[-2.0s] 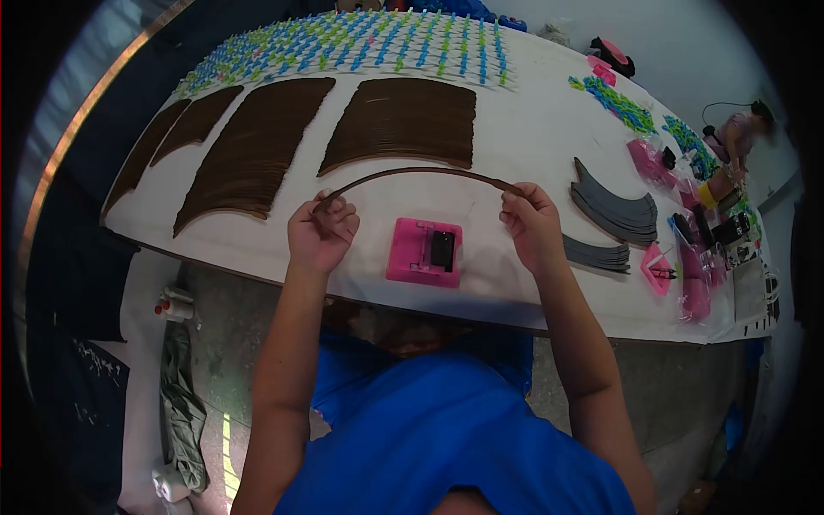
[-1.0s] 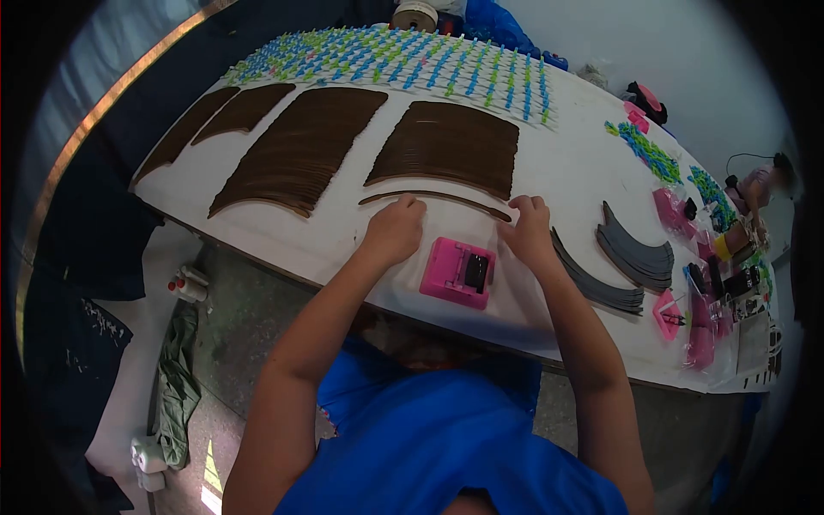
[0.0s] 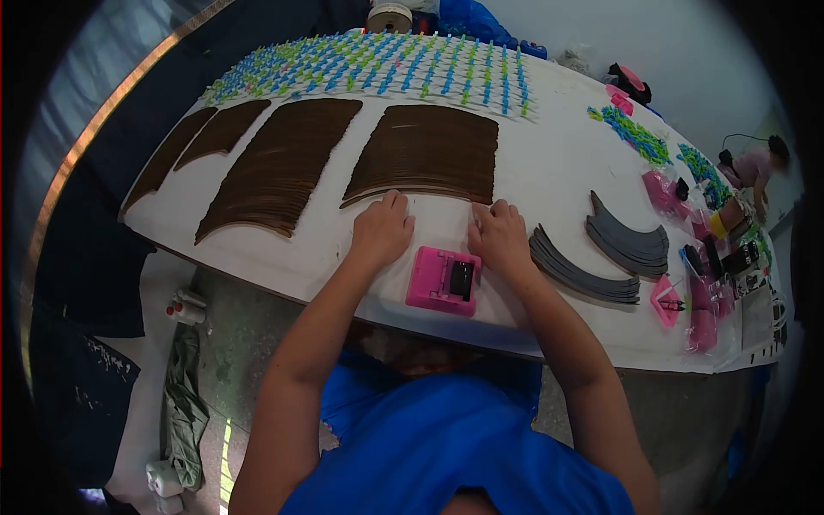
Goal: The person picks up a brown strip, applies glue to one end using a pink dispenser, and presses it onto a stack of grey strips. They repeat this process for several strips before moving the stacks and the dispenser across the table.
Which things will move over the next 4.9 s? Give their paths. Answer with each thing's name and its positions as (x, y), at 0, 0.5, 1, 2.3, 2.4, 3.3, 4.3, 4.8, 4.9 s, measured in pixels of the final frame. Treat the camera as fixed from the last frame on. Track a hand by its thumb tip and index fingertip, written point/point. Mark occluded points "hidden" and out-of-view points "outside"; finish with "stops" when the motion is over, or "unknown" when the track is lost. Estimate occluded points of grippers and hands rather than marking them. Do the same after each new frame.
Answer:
curved brown strip: hidden hidden hidden hidden hidden (554, 273) (394, 187) (410, 172) (410, 173)
left hand: (411, 221)/(402, 206) (427, 221)/(420, 205) (425, 221)/(417, 204) (380, 227)/(363, 216) (380, 229)/(362, 216) (394, 230)/(388, 222) (446, 244)/(447, 242) (446, 250)/(448, 253) (444, 248)/(447, 253)
right hand: (475, 226)/(478, 211) (474, 226)/(480, 210) (474, 226)/(481, 209) (488, 221)/(488, 210) (515, 224)/(513, 217) (594, 295)/(599, 293) (481, 268)/(477, 259) (465, 274)/(459, 263) (463, 274)/(458, 261)

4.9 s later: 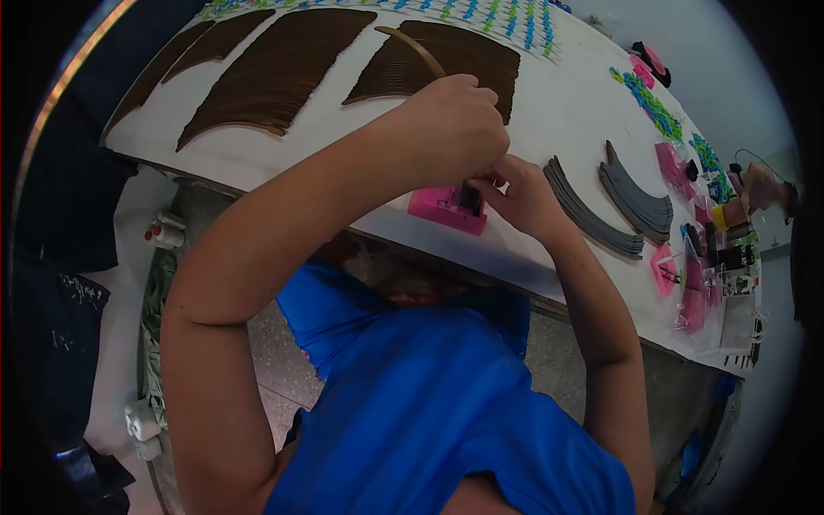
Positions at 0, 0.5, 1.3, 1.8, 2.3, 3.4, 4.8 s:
curved brown strip: (435, 68) (377, 106) (377, 150) (477, 190) (512, 203) (594, 179) (494, 106)
left hand: (464, 151)/(466, 157) (432, 158)/(440, 160) (441, 183)/(456, 178) (448, 183)/(459, 182) unknown
right hand: (477, 187)/(473, 173) (487, 189)/(479, 176) (508, 201)/(491, 192) (512, 206)/(501, 197) (584, 242)/(578, 233) (674, 195)/(671, 180) (573, 198)/(575, 190)

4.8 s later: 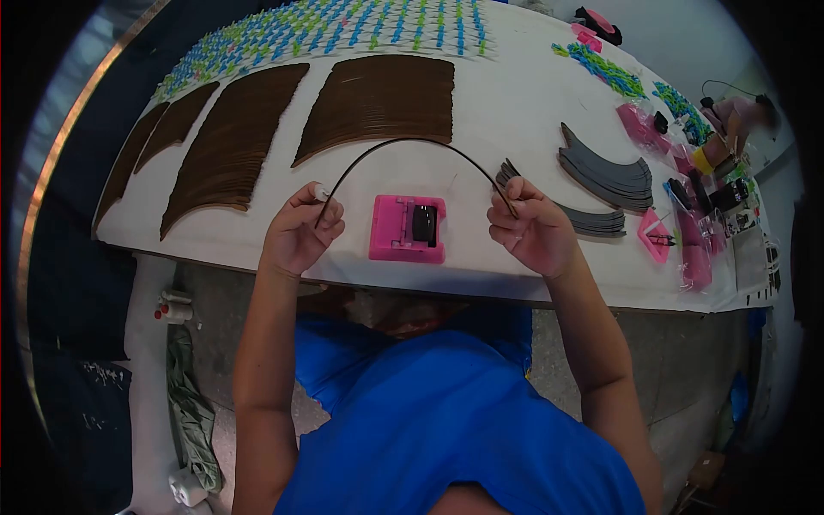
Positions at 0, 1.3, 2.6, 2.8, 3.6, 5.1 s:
curved brown strip: (412, 138) (376, 146) (367, 152) (372, 151) (370, 144) (363, 146)
left hand: (316, 209)/(317, 199) (301, 194)/(303, 183) (363, 188)/(358, 174) (365, 186)/(358, 171) (367, 176)/(357, 161) (354, 177)/(342, 166)
right hand: (519, 204)/(518, 195) (483, 179)/(484, 170) (451, 168)/(449, 154) (451, 185)/(444, 171) (445, 173)/(442, 156) (446, 172)/(441, 153)

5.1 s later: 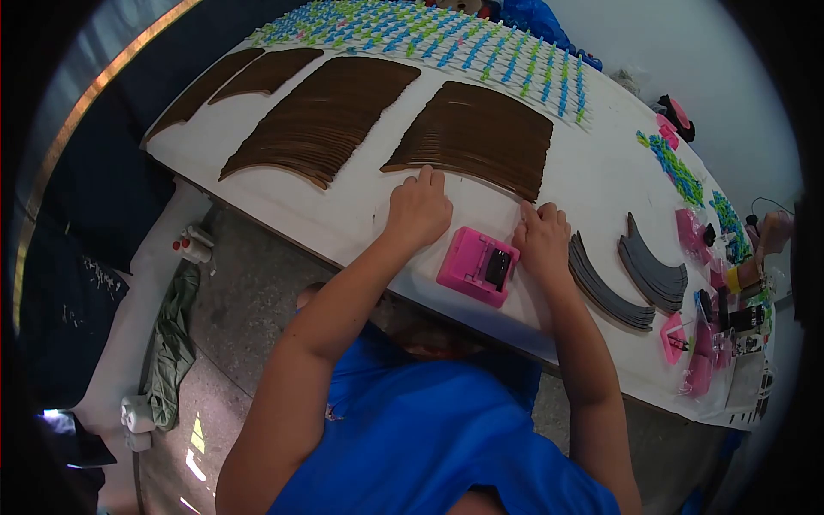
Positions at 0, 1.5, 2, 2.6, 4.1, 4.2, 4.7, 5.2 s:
left hand: (441, 199)/(434, 184) (390, 212)/(386, 205) (385, 204)/(380, 197) (369, 171)/(363, 160) (372, 172)/(365, 165) (371, 171)/(364, 165) (360, 167)/(355, 158) (385, 215)/(392, 215)
right hand: (525, 225)/(525, 206) (595, 299)/(598, 291) (595, 298)/(597, 292) (596, 300)/(596, 295) (594, 298)/(594, 293) (592, 297)/(592, 291) (583, 289)/(588, 283) (587, 298)/(594, 294)

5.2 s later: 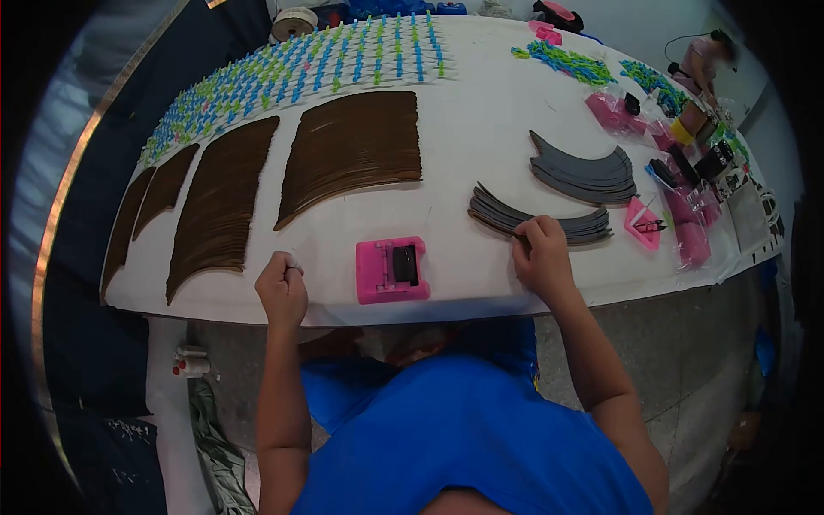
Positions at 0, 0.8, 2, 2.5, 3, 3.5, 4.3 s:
curved brown strip: (510, 233) (483, 223) (295, 186) (299, 186) (285, 254) (301, 268) (417, 256)
left hand: (288, 270)/(293, 269) (399, 248)/(396, 233) (353, 246)/(359, 245) (349, 245)/(353, 246) (351, 262)/(358, 260) (366, 268)/(376, 259) (375, 268)/(386, 260)
right hand: (518, 241)/(522, 234) (529, 238)/(537, 232) (403, 257)/(394, 249) (398, 258)/(390, 250) (420, 255)/(403, 251) (437, 254)/(416, 255) (499, 253)/(487, 250)

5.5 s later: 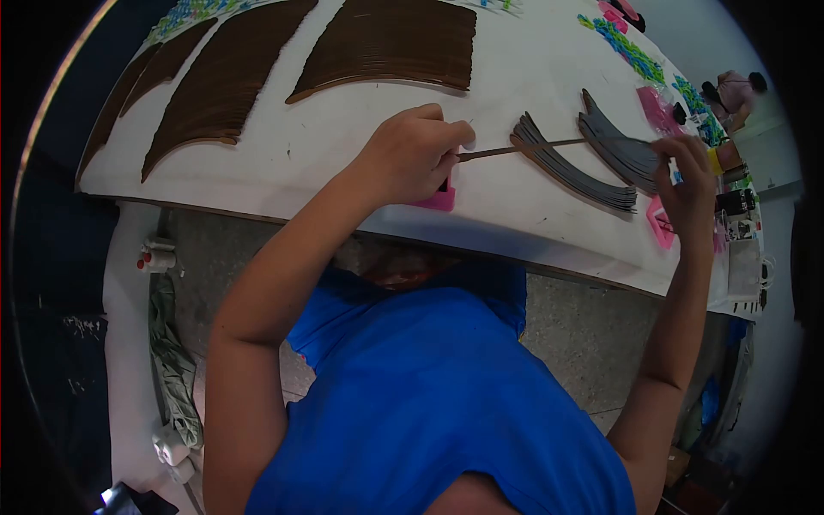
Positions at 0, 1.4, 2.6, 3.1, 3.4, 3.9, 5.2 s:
curved brown strip: (554, 143) (458, 104) (368, 86) (370, 93) (372, 93) (373, 87) (371, 85)
left hand: (448, 156)/(460, 149) (334, 130)/(339, 119) (341, 111)/(347, 99) (355, 137)/(354, 125) (364, 130)/(359, 115) (369, 119)/(360, 101) (356, 118)/(342, 103)
right hand: (666, 158)/(661, 144) (601, 169)/(587, 161) (461, 98)/(465, 98) (465, 108)/(471, 93) (469, 134)/(461, 116) (461, 125)/(457, 108) (459, 125)/(455, 102)

